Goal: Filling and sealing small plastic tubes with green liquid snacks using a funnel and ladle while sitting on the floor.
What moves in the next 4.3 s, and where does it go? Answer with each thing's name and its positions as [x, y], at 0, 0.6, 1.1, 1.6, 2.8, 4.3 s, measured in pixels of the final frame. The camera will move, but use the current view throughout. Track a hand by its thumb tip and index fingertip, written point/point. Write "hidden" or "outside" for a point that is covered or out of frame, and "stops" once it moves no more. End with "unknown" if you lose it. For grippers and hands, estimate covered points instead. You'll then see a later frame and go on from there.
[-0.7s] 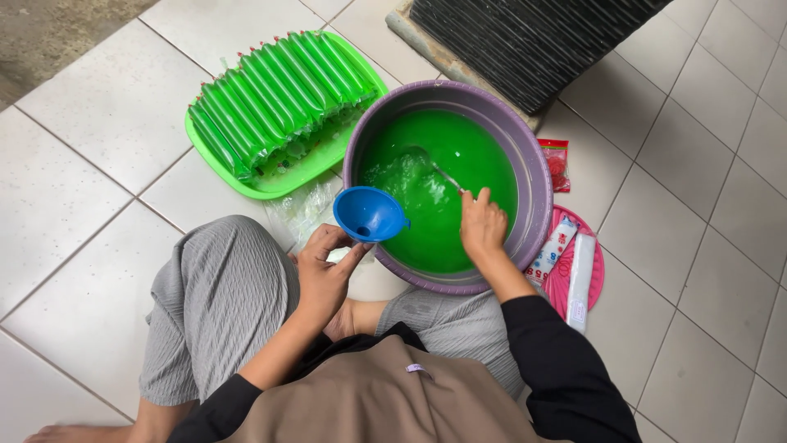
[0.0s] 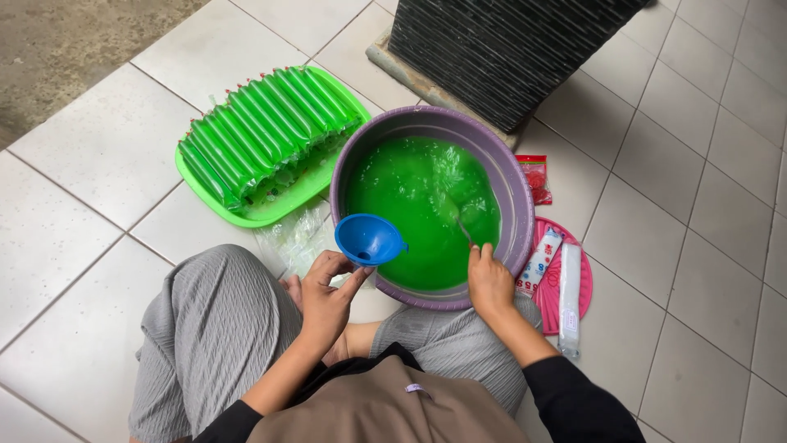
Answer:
blue plastic funnel: [369, 240] [374, 245] [380, 228] [390, 244] [425, 230] [389, 244]
metal ladle with wooden handle: [466, 234] [422, 276] [430, 272] [471, 269] [521, 275] [515, 260]
left hand: [368, 266]/[361, 259] [374, 274]/[367, 267] [379, 256]/[372, 248] [378, 268]/[370, 258] [418, 243]/[414, 235] [386, 269]/[381, 258]
right hand: [481, 263]/[477, 250] [439, 315]/[436, 295] [452, 275]/[441, 274] [528, 274]/[504, 274] [585, 349]/[552, 314] [472, 307]/[473, 296]

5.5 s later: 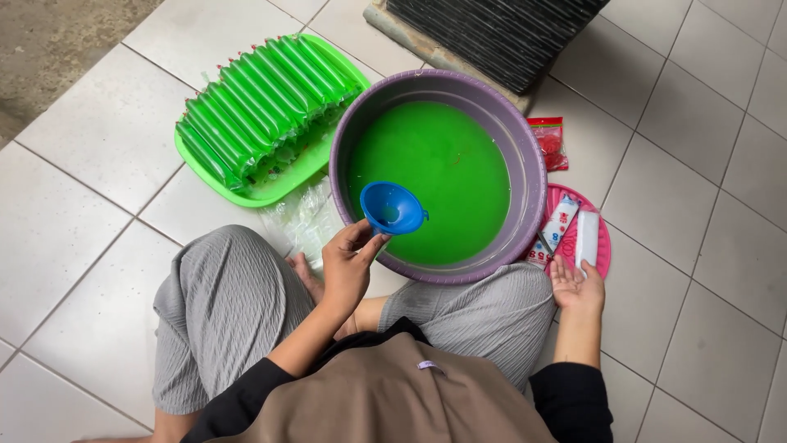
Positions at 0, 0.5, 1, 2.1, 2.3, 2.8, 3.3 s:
blue plastic funnel: [392, 208] [413, 210] [417, 221] [422, 221] [423, 217] [415, 216] [398, 215]
metal ladle with wooden handle: [545, 245] [545, 245] [545, 245] [548, 244] [569, 240] [526, 172] [464, 174]
left hand: [386, 234]/[380, 221] [404, 236]/[396, 225] [405, 239]/[405, 231] [412, 241]/[410, 232] [411, 238]/[410, 226] [405, 236]/[404, 226] [385, 233]/[386, 223]
right hand: [584, 258]/[574, 266] [432, 234]/[429, 213] [439, 253]/[430, 233] [561, 278]/[571, 282] [605, 272]/[609, 284] [534, 218]/[538, 202] [452, 210]/[452, 199]

